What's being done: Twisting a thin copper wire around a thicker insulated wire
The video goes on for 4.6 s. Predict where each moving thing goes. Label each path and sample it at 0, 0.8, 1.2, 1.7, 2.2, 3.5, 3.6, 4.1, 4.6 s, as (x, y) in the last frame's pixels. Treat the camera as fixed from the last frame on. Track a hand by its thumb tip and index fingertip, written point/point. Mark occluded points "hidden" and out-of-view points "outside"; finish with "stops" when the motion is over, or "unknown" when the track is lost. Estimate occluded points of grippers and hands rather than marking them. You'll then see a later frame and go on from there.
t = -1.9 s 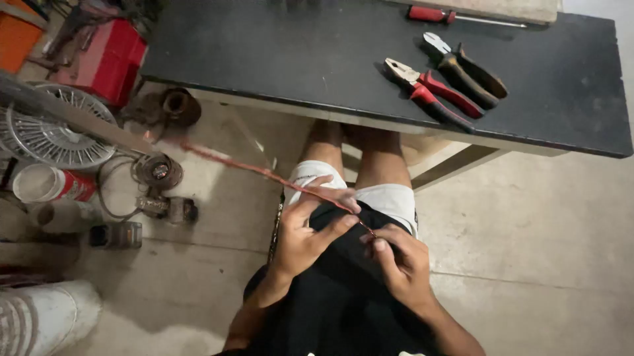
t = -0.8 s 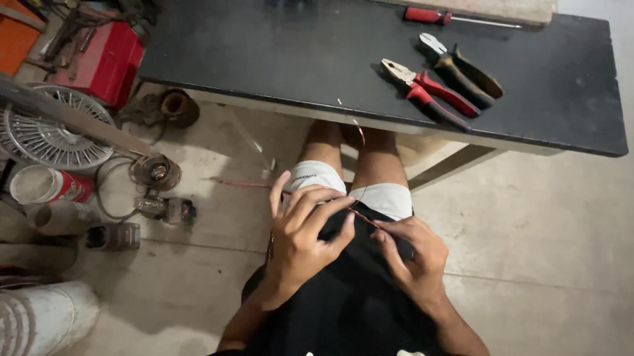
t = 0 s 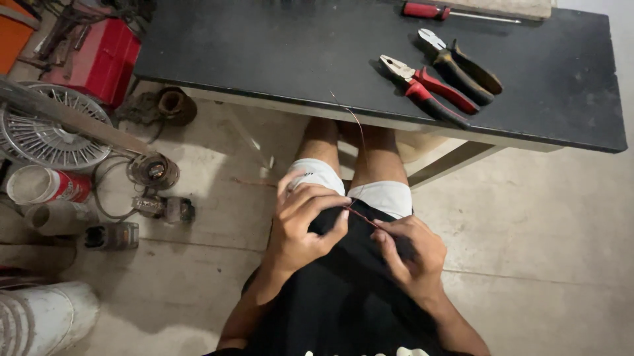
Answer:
thick copper-wrapped wire: (352, 210) (370, 219) (369, 215) (368, 215) (317, 184) (319, 168) (317, 166) (301, 171) (307, 169)
thin copper wire: (363, 140) (364, 155) (358, 144) (361, 160) hidden (329, 125) (327, 132) (311, 139) (324, 125)
left hand: (347, 208)/(348, 203) (366, 220)/(362, 217) (363, 215)/(361, 211) (360, 212)/(361, 208) (358, 214)/(359, 209) (347, 215)/(359, 218) (351, 218)/(358, 219) (346, 211)/(351, 217) (351, 216)/(356, 220)
right hand: (380, 232)/(379, 228) (398, 219)/(394, 221) (400, 214)/(396, 211) (393, 223)/(401, 211) (401, 215)/(400, 238) (384, 234)/(383, 259) (377, 237)/(378, 262) (377, 246)/(367, 241) (372, 234)/(391, 270)

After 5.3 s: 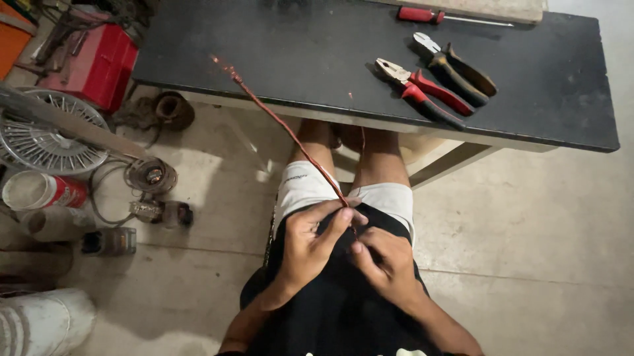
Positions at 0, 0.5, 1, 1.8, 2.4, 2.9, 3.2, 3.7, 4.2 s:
thick copper-wrapped wire: (302, 150) (302, 150) (263, 173) (300, 200) (292, 188) (341, 237) (277, 201) (339, 236) (300, 170)
thin copper wire: (363, 143) (355, 145) (336, 150) (338, 156) (341, 152) (343, 161) (344, 161) (343, 161) (331, 149)
left hand: (348, 210)/(359, 204) (342, 208)/(354, 208) (275, 177)/(307, 182) (257, 143)/(287, 167) (339, 213)/(345, 203) (332, 225)/(336, 227) (329, 229)/(332, 229) (330, 226)/(333, 224) (355, 231)/(369, 205)
right hand: (356, 244)/(357, 253) (353, 247)/(353, 250) (344, 252)/(344, 255) (353, 251)/(354, 256) (364, 244)/(365, 248) (360, 254)/(364, 263) (359, 255)/(365, 264) (360, 254)/(366, 264) (387, 260)/(385, 282)

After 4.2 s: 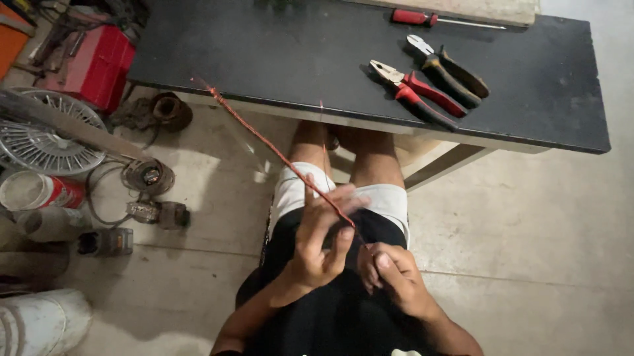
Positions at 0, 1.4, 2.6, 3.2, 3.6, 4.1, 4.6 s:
thick copper-wrapped wire: (293, 169) (295, 167) (272, 186) (298, 158) (297, 163) (281, 173) (297, 155)
thin copper wire: (324, 148) (306, 151) (305, 157) (314, 152) (311, 156) (311, 158) (316, 148)
left hand: (348, 229)/(361, 204) (341, 224)/(352, 224) (342, 219)/(350, 218) (341, 223)/(346, 228) (333, 215)/(346, 218) (337, 214)/(342, 219) (335, 213)/(343, 225)
right hand: (379, 258)/(378, 281) (386, 248)/(366, 262) (370, 254)/(361, 238) (367, 244)/(375, 282) (371, 252)/(353, 254) (368, 239)/(371, 276) (368, 235)/(367, 286)

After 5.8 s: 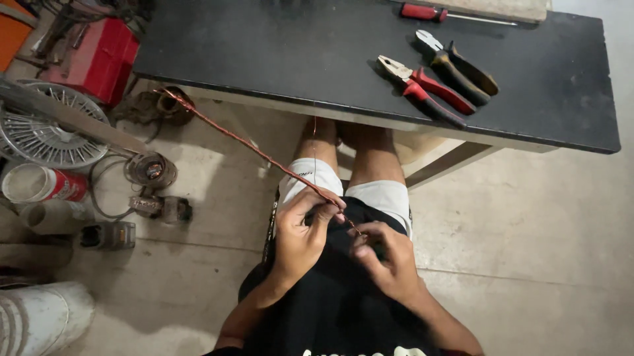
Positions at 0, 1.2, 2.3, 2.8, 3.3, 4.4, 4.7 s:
thick copper-wrapped wire: (272, 162) (270, 167) (319, 137) (293, 143) (278, 174) (279, 141) (279, 157)
left hand: (336, 198)/(342, 207) (331, 201)/(339, 214) (328, 199)/(338, 207) (334, 201)/(343, 206) (328, 196)/(340, 206) (321, 189)/(331, 199) (321, 188)/(332, 200)
right hand: (357, 245)/(354, 234) (359, 226)/(371, 257) (355, 231)/(359, 262) (364, 218)/(360, 249) (361, 221)/(385, 260) (352, 230)/(348, 219) (357, 217)/(348, 260)

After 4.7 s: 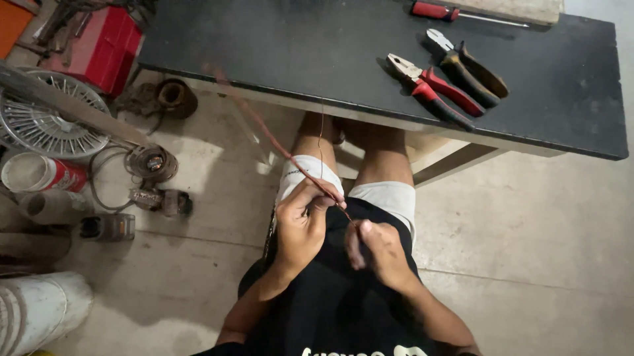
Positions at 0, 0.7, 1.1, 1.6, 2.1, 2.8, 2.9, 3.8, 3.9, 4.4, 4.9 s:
thick copper-wrapped wire: (287, 155) (283, 142) (289, 130) (296, 159) (272, 144) (301, 109) (298, 114) (282, 130) (281, 113) (297, 104) (273, 129)
thin copper wire: (320, 140) (320, 139) (318, 136) (324, 132) (320, 133) (325, 130) (321, 130) (324, 130) (324, 129) (324, 120) (330, 122)
left hand: (330, 188)/(340, 201) (331, 185)/(340, 198) (328, 180)/(337, 193) (334, 183)/(343, 191) (334, 178)/(342, 184) (335, 178)/(344, 190) (334, 175)/(343, 185) (335, 168)/(343, 178) (334, 170)/(342, 183) (337, 163)/(342, 175) (339, 161)/(348, 173)
right hand: (364, 218)/(353, 261) (365, 212)/(344, 235) (358, 219)/(347, 213) (366, 207)/(371, 247) (379, 209)/(355, 219) (362, 205)/(373, 238) (363, 201)/(350, 231) (357, 214)/(345, 206) (361, 209)/(340, 213) (353, 212)/(351, 202) (367, 190)/(383, 223)

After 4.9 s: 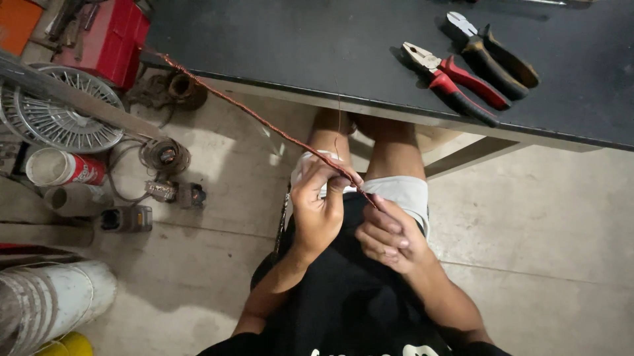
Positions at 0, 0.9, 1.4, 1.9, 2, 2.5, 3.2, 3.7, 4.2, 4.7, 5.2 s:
thick copper-wrapped wire: (278, 133) (312, 98) (298, 123) (292, 106) (303, 95) (330, 86) (313, 110) (294, 87) (365, 77) (351, 62) (358, 33)
thin copper wire: (339, 127) (338, 121) (343, 124) (340, 117) (340, 115) (343, 117) (357, 98) (350, 107) (357, 113) (352, 82) (357, 81)
left hand: (349, 169)/(359, 181) (351, 163)/(357, 178) (355, 163)/(362, 176) (355, 159)/(359, 171) (356, 160)/(357, 173) (359, 155)/(364, 162) (368, 145)/(380, 161) (374, 150)/(379, 150) (375, 147)/(378, 153) (383, 141)/(386, 133) (382, 129)/(384, 104)
right hand: (379, 194)/(396, 230) (382, 196)/(365, 195) (377, 190)/(385, 228) (374, 199)/(365, 193) (383, 194)/(364, 212) (378, 192)/(368, 188) (393, 184)/(406, 222) (392, 190)/(379, 182) (395, 171)/(389, 217) (401, 181)/(380, 177) (410, 162)/(386, 172)

